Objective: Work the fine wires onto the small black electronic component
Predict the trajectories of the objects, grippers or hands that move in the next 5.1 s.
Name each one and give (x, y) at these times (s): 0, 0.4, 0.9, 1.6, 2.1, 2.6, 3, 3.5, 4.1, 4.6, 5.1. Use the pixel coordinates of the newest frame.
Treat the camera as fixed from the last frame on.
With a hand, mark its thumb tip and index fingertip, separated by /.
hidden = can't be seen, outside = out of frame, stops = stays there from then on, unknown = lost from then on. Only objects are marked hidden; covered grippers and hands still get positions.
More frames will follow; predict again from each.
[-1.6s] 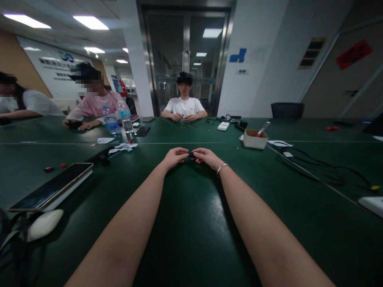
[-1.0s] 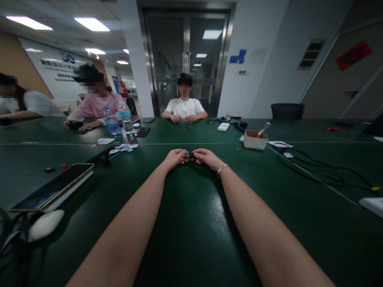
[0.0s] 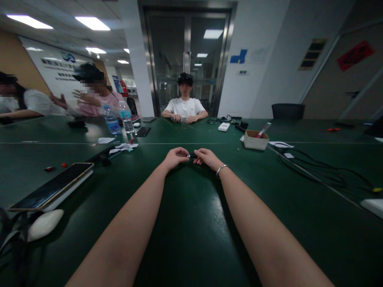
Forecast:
left hand: (190, 160)/(188, 154) (190, 157)/(187, 154) (190, 157)/(186, 154) (190, 157)/(186, 154) (190, 157)/(186, 154) (190, 157)/(186, 154) (189, 153)/(187, 153) (188, 153)/(187, 155) (188, 151)/(187, 152) (189, 154)/(187, 153) (190, 155)/(188, 154)

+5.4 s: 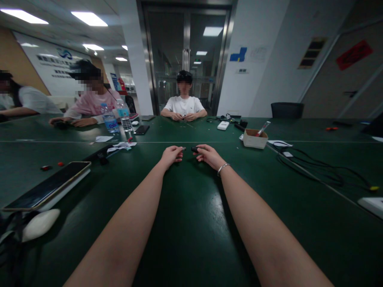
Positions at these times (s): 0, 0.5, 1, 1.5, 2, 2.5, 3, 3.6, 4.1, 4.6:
left hand: (184, 148)/(183, 151) (188, 150)/(186, 154) (187, 150)/(185, 159) (191, 153)/(187, 156) (190, 153)/(186, 158) (189, 152)/(185, 159) (189, 151)/(184, 159) (189, 151)/(186, 158) (189, 151)/(187, 152) (188, 148)/(187, 154)

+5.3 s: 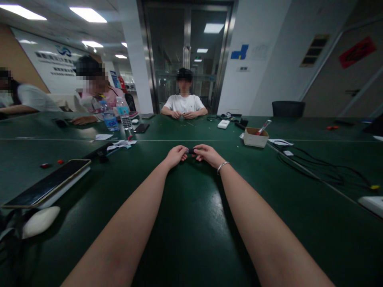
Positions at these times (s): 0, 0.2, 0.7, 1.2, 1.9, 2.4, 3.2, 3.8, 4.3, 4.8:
left hand: (187, 148)/(188, 150) (187, 148)/(188, 150) (187, 148)/(188, 149) (187, 148)/(188, 150) (188, 148)/(189, 150) (188, 148)/(188, 150) (188, 147)/(189, 150) (191, 153)/(188, 150) stops

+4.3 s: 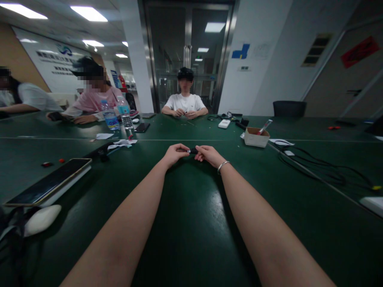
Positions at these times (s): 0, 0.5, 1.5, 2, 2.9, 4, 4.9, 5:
right hand: (195, 147)/(195, 152) (195, 147)/(193, 148) (194, 149)/(194, 148) (195, 150)/(196, 144) (195, 152)/(194, 149) stops

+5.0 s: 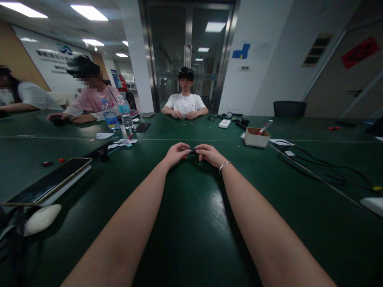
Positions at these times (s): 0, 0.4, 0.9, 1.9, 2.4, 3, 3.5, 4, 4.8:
left hand: (192, 150)/(189, 149) (193, 152)/(190, 150) (192, 151)/(190, 150) (191, 149)/(188, 152) (190, 148)/(188, 153) (190, 148)/(188, 155) (190, 148)/(188, 157) (192, 149)/(190, 150) (189, 149)/(190, 150)

